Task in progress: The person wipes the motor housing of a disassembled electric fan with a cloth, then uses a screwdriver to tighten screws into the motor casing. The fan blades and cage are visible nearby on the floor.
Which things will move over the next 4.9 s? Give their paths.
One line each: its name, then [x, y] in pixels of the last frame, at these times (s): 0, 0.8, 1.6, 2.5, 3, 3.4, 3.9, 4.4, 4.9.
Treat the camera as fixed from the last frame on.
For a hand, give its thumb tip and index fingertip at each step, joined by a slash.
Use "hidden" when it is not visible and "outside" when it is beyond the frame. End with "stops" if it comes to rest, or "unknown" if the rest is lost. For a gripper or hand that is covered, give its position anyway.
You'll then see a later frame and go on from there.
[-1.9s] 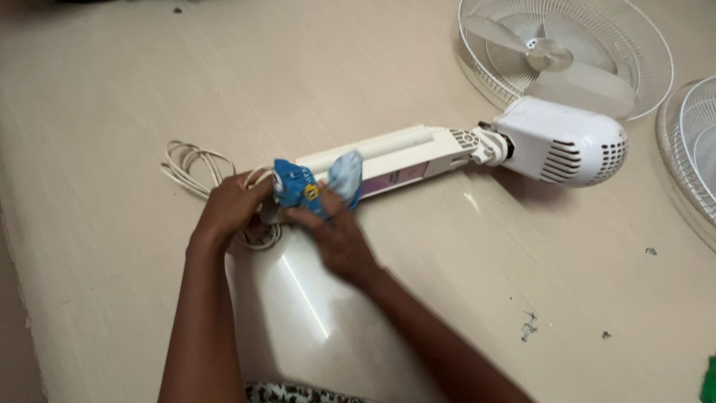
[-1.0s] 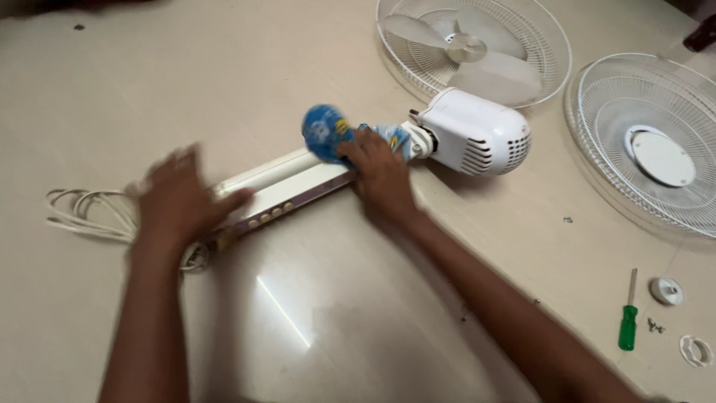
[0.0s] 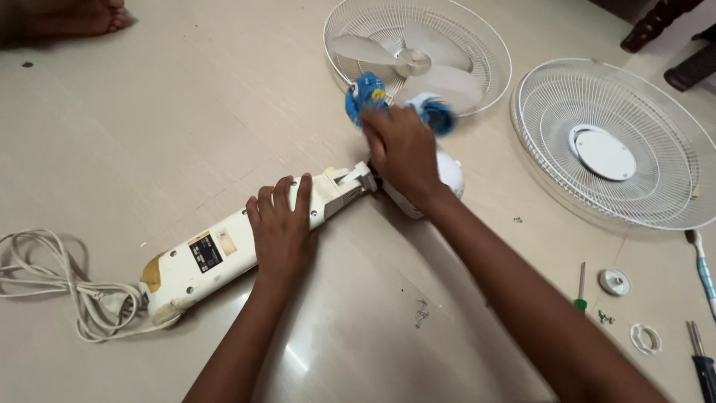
white fan body with motor housing: [319, 201] [329, 186] [324, 214] [311, 222] [304, 237] [284, 238] [276, 239] stops
blue patterned cloth: [394, 105] [461, 168] [439, 172] [386, 180] [358, 204] [466, 179] [428, 186] [368, 145] [333, 285]
left hand: [309, 228]/[305, 176] [419, 217]/[426, 149] [395, 156]/[372, 126] [329, 135]/[332, 156] [333, 139]/[337, 162] [307, 150]/[327, 184] [298, 151]/[314, 184] [297, 149]/[315, 180] [294, 152]/[309, 187]
right hand: [361, 143]/[360, 129] [465, 153]/[453, 150] [444, 139]/[435, 131] [367, 230]/[368, 213] [339, 248]/[331, 237] [452, 202]/[470, 163] [427, 208]/[411, 192] [359, 179]/[347, 167] [308, 316]/[311, 294]

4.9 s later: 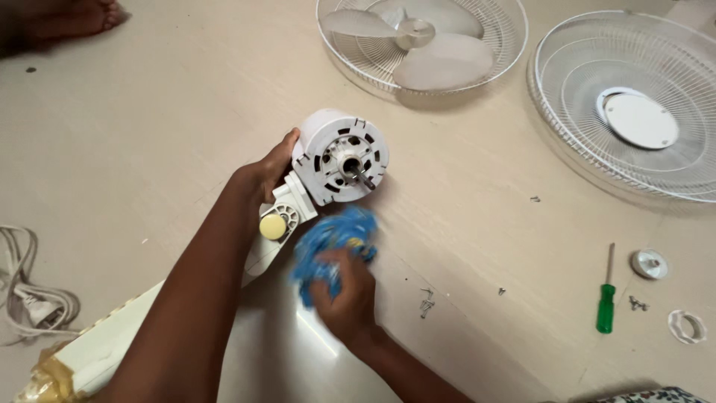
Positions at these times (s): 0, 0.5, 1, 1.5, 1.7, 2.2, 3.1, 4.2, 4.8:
white fan body with motor housing: [283, 215] [269, 219] [273, 229] [269, 260] [281, 258] [286, 239] [276, 252] [296, 265] [301, 261]
blue patterned cloth: [333, 246] [315, 210] [393, 105] [367, 151] [366, 151] [378, 149] [389, 261] [412, 279] [418, 264]
left hand: [296, 130]/[314, 166] [298, 125]/[318, 148] [303, 135]/[328, 172] [306, 167]/[302, 202] [313, 261]/[259, 205] [286, 265]/[281, 224] [279, 283]/[270, 241] [296, 296]/[295, 254] [303, 292]/[296, 248]
right hand: [311, 275]/[313, 255] [348, 235]/[331, 223] [364, 209]/[384, 131] [361, 245]/[354, 161] [365, 242]/[359, 152] [393, 149]/[368, 172] [362, 163]/[346, 199] [379, 175]/[372, 211] [412, 180]/[397, 196]

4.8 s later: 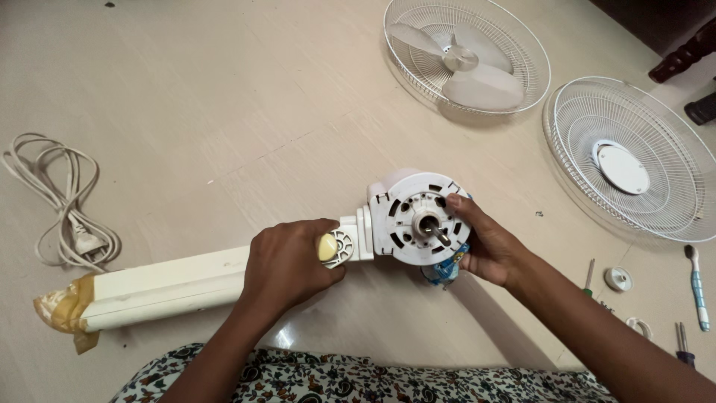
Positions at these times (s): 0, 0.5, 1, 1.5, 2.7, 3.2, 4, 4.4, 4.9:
white fan body with motor housing: [336, 244] [337, 246] [333, 243] [327, 234] [328, 238] [329, 242] [329, 246] [329, 261] [326, 274]
blue patterned cloth: [445, 269] [443, 267] [431, 267] [465, 226] [489, 177] stops
left hand: [336, 272]/[335, 231] [335, 270]/[335, 231] [332, 269]/[327, 231] [332, 257]/[322, 222] [340, 262]/[322, 224] [340, 270]/[322, 227] [339, 272]/[324, 230] [333, 288]/[323, 238] [378, 243]/[319, 248]
right hand: [456, 194]/[430, 207] [450, 204]/[444, 196] [446, 210]/[447, 215] [490, 185]/[486, 194] [407, 252]/[411, 154] [413, 256]/[410, 154] [413, 242]/[402, 229] [442, 234]/[397, 219] [429, 242]/[382, 231]

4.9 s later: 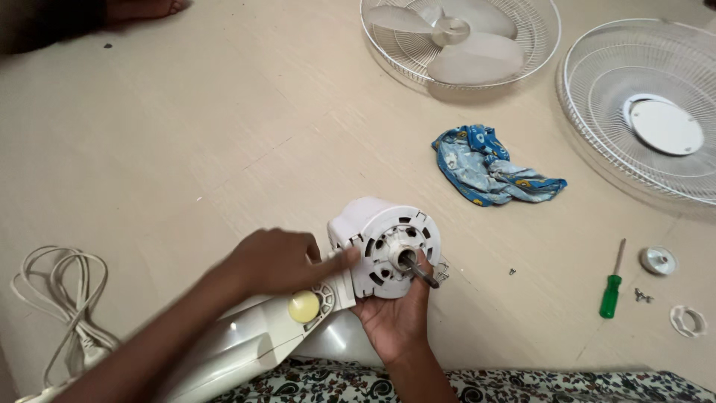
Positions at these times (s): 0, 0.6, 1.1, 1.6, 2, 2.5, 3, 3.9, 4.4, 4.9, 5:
small metal screw: [512, 271] [512, 271] [512, 271] [512, 271] [512, 271] [512, 271] [512, 271] [457, 216] [402, 223] [415, 212] [414, 208]
left hand: [360, 266]/[310, 270] [378, 244]/[320, 227] [375, 229]/[345, 222] [373, 228]/[329, 224] [380, 253]/[324, 221] [380, 251]/[326, 225] [372, 240]/[327, 228] [373, 250]/[320, 227] [371, 248]/[316, 232] [370, 249]/[317, 236] [372, 255]/[317, 235]
right hand: [423, 251]/[375, 241] [419, 238]/[424, 226] [455, 236]/[444, 200] [456, 246]/[447, 213] [457, 247]/[448, 214] [440, 219]/[430, 213] [429, 217]/[418, 212] [467, 218]/[456, 219] [409, 227]/[410, 220] [422, 216]/[421, 209] [417, 208]/[412, 204]

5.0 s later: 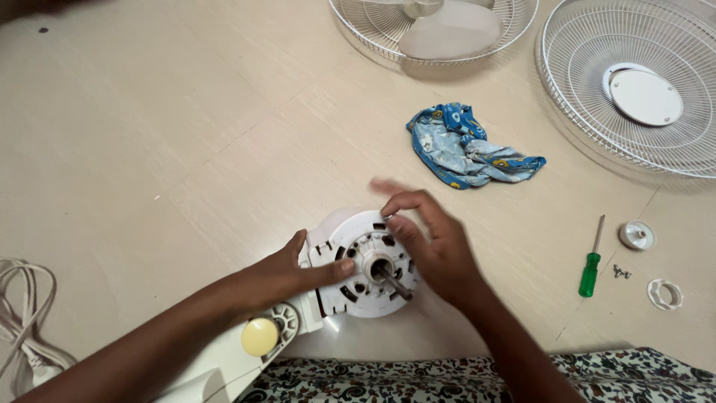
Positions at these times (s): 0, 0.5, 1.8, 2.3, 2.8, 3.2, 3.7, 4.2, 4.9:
white fan body with motor housing: [281, 321] [282, 324] [285, 323] [286, 323] [287, 321] [288, 319] [282, 311] [278, 308] [319, 287]
small metal screw: [386, 218] [386, 215] [369, 232] [368, 234] [369, 235] [370, 235] [362, 231] [351, 225] [414, 190]
left hand: [345, 268]/[292, 241] [345, 251]/[293, 242] [347, 253]/[297, 245] [346, 254]/[300, 246] [346, 254]/[299, 246] [345, 254]/[300, 247] [343, 247]/[323, 244] [336, 237]/[336, 258] [347, 254]/[353, 237]
right hand: [389, 218]/[384, 212] [395, 215]/[388, 211] [386, 242]/[376, 229] [381, 242]/[376, 231] [381, 245]/[376, 231] [381, 241]/[377, 230] [371, 237]/[372, 227] [362, 229]/[365, 222] [433, 191]/[433, 181]

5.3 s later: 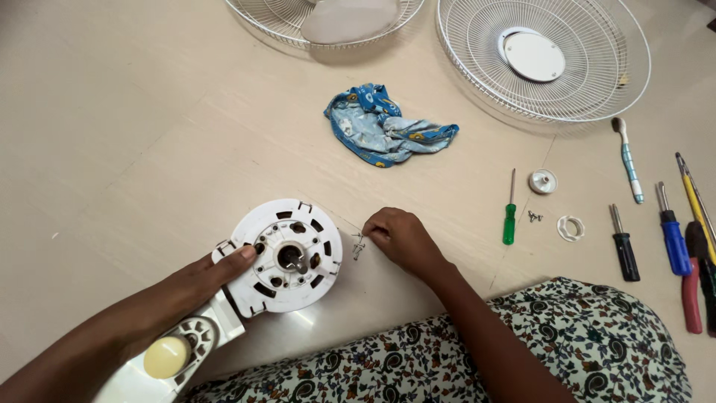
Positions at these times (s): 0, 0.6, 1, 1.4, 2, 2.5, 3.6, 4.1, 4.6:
white fan body with motor housing: [198, 334] [197, 334] [222, 307] [239, 271] [208, 326] [205, 337] [208, 334] [207, 333] [190, 322]
small metal screw: [364, 233] [413, 196] [433, 190] stops
small metal screw: hidden hidden hidden [546, 212] [501, 193] [303, 221] [292, 234] [284, 234] [273, 224]
left hand: [248, 250]/[261, 272] [247, 251]/[263, 271] [251, 248]/[259, 270] [245, 238]/[240, 266] [255, 252]/[248, 254] [253, 261]/[222, 256] [253, 260]/[227, 256] [251, 257]/[239, 255] [242, 241]/[261, 258]
right hand: [370, 234]/[367, 234] [412, 198]/[409, 194] [538, 162]/[534, 155] [562, 218]/[559, 213] [499, 192]/[502, 186] [301, 227]/[299, 214] [288, 248]/[282, 229] [284, 240]/[281, 225] [496, 206]/[531, 202]

